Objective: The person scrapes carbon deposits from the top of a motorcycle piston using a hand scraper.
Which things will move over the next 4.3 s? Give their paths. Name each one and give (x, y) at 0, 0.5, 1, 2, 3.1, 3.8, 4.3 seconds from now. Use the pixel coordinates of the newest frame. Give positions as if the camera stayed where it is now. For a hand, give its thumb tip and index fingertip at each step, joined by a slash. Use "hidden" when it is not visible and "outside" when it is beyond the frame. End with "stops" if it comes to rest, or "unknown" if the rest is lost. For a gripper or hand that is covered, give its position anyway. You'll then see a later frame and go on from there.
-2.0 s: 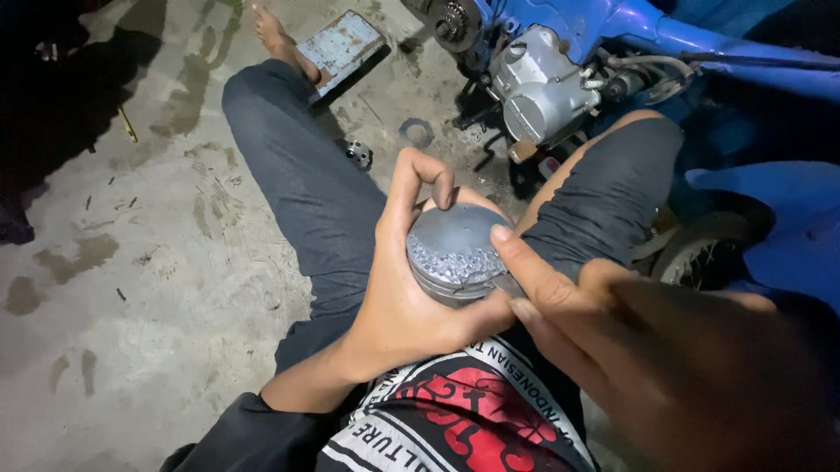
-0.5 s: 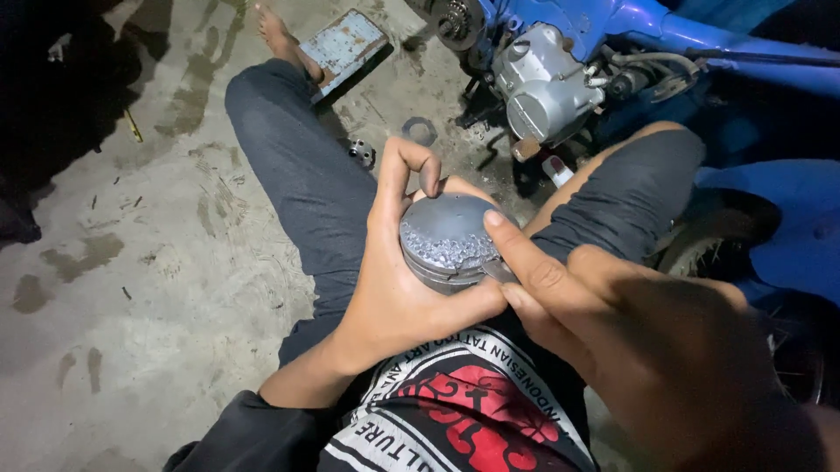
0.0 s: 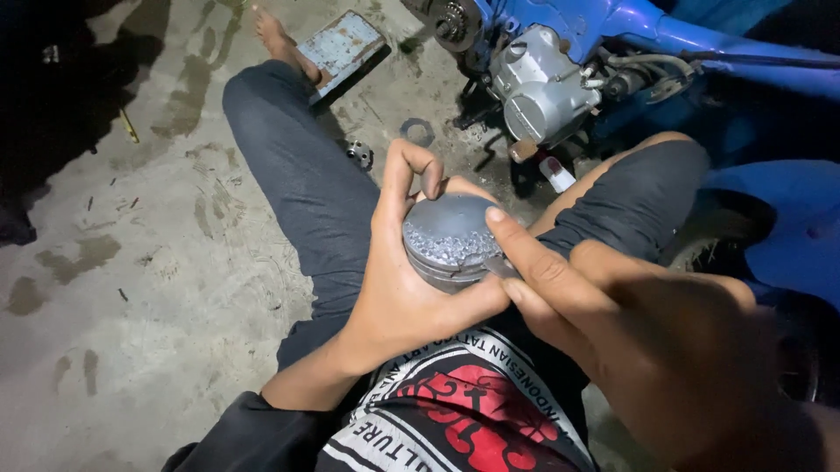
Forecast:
grey metal piston: (453, 241) (438, 235) (441, 240) (465, 226) (431, 254) (451, 261) (455, 244)
yellow utility knife: (505, 270) (530, 276) (531, 280) (526, 350) (502, 366) stops
left hand: (497, 273)/(443, 188) (483, 273)/(430, 183) (482, 277)/(426, 189) (446, 282)/(434, 170) (384, 341)/(425, 211) (365, 232)/(482, 211) (367, 193)/(476, 192)
right hand: (524, 289)/(505, 220) (518, 306)/(502, 247) (522, 304)/(499, 253) (538, 314)/(535, 275) (510, 329)/(508, 254) (503, 334)/(508, 237) (514, 315)/(506, 228)

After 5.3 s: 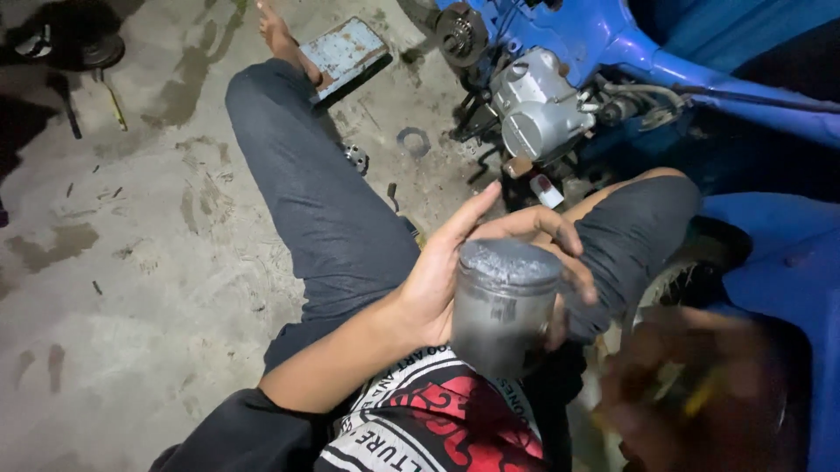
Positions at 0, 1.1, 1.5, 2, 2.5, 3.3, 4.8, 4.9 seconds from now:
grey metal piston: (505, 302) (546, 292) (545, 286) (543, 280) (534, 275) (519, 254) (507, 242) (506, 237)
yellow utility knife: (689, 393) (656, 361) (615, 361) (611, 359) (610, 348) (599, 312) (562, 281) (555, 273)
left hand: (498, 182)/(568, 248) (534, 360)/(610, 241) (544, 353)/(600, 283) (547, 347)/(598, 268) (548, 336)/(585, 266) (556, 311)/(562, 230) (534, 289)/(537, 214) (534, 281)/(531, 204)
right hand: (613, 409)/(626, 401) (508, 350)/(765, 304) (483, 393)/(567, 279) (601, 391)/(608, 325) (621, 378)/(607, 312) (638, 347)/(581, 306) (590, 317)/(583, 286) (579, 298)/(570, 266)

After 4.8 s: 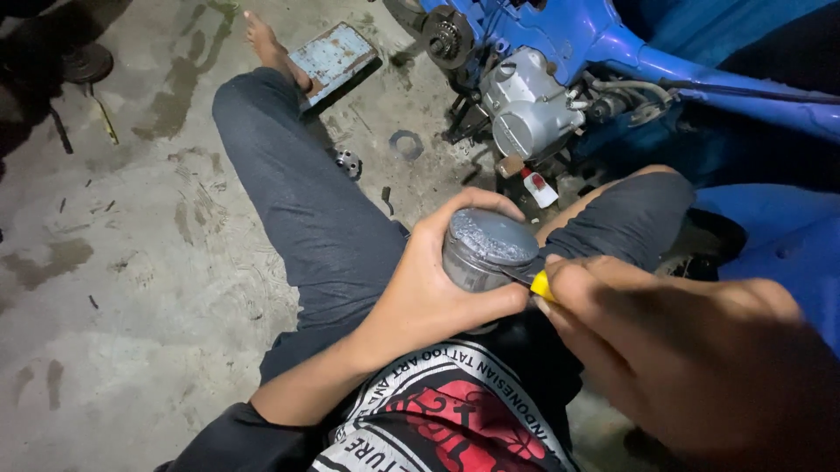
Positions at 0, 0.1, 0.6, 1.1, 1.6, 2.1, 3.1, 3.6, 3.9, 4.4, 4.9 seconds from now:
grey metal piston: (488, 249) (488, 244) (509, 252) (499, 229) (494, 232) (484, 220) (475, 218) (467, 204) (473, 210) (467, 206) (477, 216)
yellow utility knife: (545, 286) (538, 278) (581, 293) (541, 250) (556, 259) (561, 250) (556, 240) (511, 217) (541, 219) (522, 239) (540, 224)
left hand: (517, 296)/(517, 220) (518, 287)/(511, 210) (531, 286)/(526, 235) (526, 257)/(514, 205) (516, 260)/(509, 214) (510, 251)/(499, 197) (500, 243)/(491, 197) (494, 224)/(480, 180) (501, 221)/(488, 180) (497, 213)/(482, 174) (510, 235)/(493, 185)
right hand: (575, 321)/(565, 290) (563, 302)/(550, 271) (571, 311)/(576, 300) (559, 272)/(558, 241) (548, 265)/(556, 250) (534, 263)/(544, 242) (532, 249)/(530, 240) (505, 231)/(515, 214) (528, 213)/(519, 202) (529, 195)/(520, 182) (531, 227)/(556, 175)

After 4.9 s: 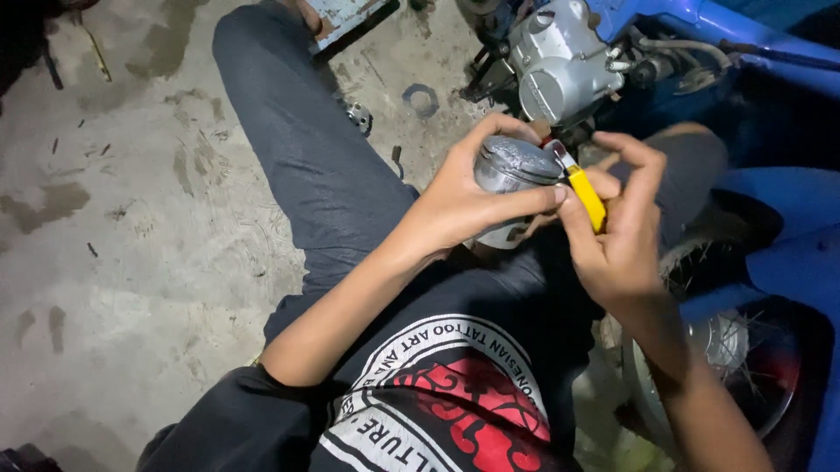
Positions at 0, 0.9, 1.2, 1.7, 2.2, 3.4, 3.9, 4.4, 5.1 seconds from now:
grey metal piston: (514, 178) (500, 163) (441, 142) (437, 124) (411, 143) (408, 144) (400, 147) (402, 150) (420, 139)
yellow utility knife: (583, 193) (556, 94) (545, 72) (523, 11) (526, 24) hidden hidden (515, 35) (547, 82)
left hand: (551, 202)/(536, 144) (541, 187)/(527, 129) (479, 154)/(460, 107) (460, 144)/(456, 92) (439, 151)/(425, 119) (436, 149)/(420, 121) (428, 152)/(413, 125) (432, 154)/(415, 127) (441, 137)/(431, 109)
right hand: (571, 195)/(609, 136) (536, 55)/(531, 55) (540, 39)/(536, 41) outside outside unknown

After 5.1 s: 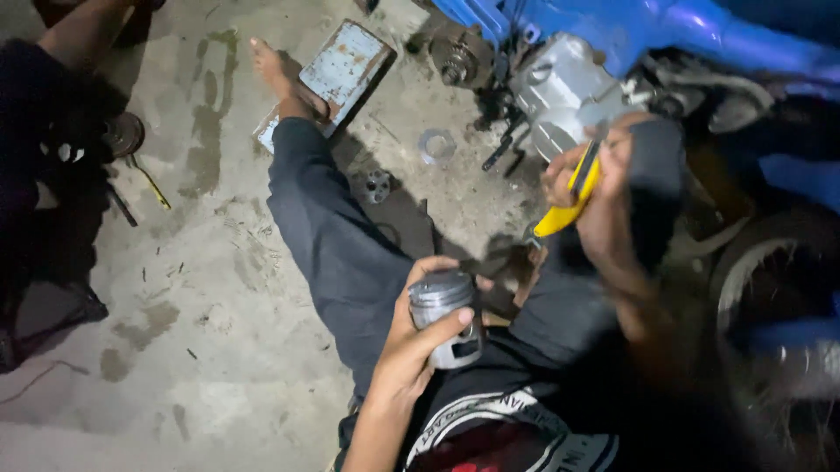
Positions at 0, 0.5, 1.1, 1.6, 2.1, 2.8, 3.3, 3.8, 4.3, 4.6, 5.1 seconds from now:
grey metal piston: (445, 315) outside outside outside outside outside outside outside outside outside outside
yellow utility knife: (577, 190) outside outside outside outside outside outside outside outside outside outside
left hand: (467, 319)/(453, 267) outside/(582, 416) outside outside outside outside outside outside outside outside outside
right hand: (602, 154)/(582, 144) outside outside outside outside outside outside outside outside outside outside

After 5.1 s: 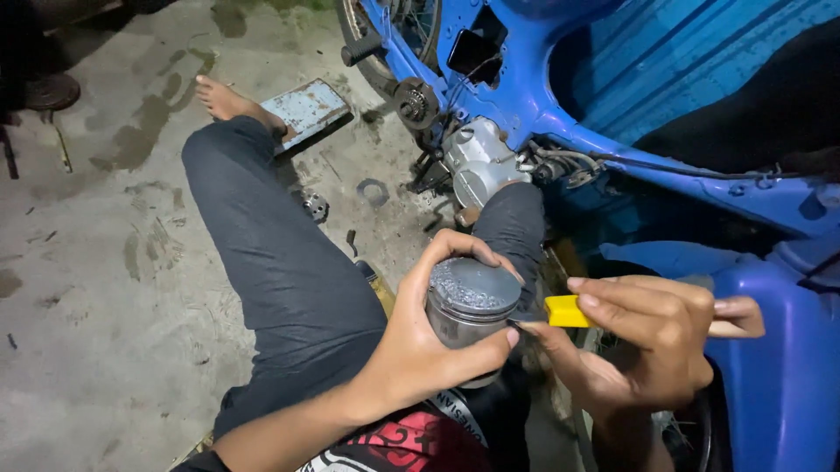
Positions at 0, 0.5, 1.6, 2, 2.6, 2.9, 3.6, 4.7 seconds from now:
grey metal piston: (471, 304) (473, 304) (453, 284) (455, 281) (457, 287) (460, 284) (494, 312) (466, 300)
yellow utility knife: (580, 311) (578, 316) (598, 321) (584, 334) (582, 345) (577, 344) (580, 313) (551, 322)
left hand: (507, 340)/(491, 264) (505, 341)/(489, 267) (489, 308)/(460, 243) (479, 304)/(453, 238) (484, 307)/(456, 247) (490, 302)/(455, 242) (524, 356)/(505, 272) (492, 329)/(466, 254)
right hand: (520, 313)/(591, 305) (525, 327)/(578, 308) (503, 301)/(538, 299) (502, 312)/(523, 310) (497, 328)/(529, 320) (500, 320)/(520, 322) (546, 301)/(607, 303) (509, 317)/(536, 304)

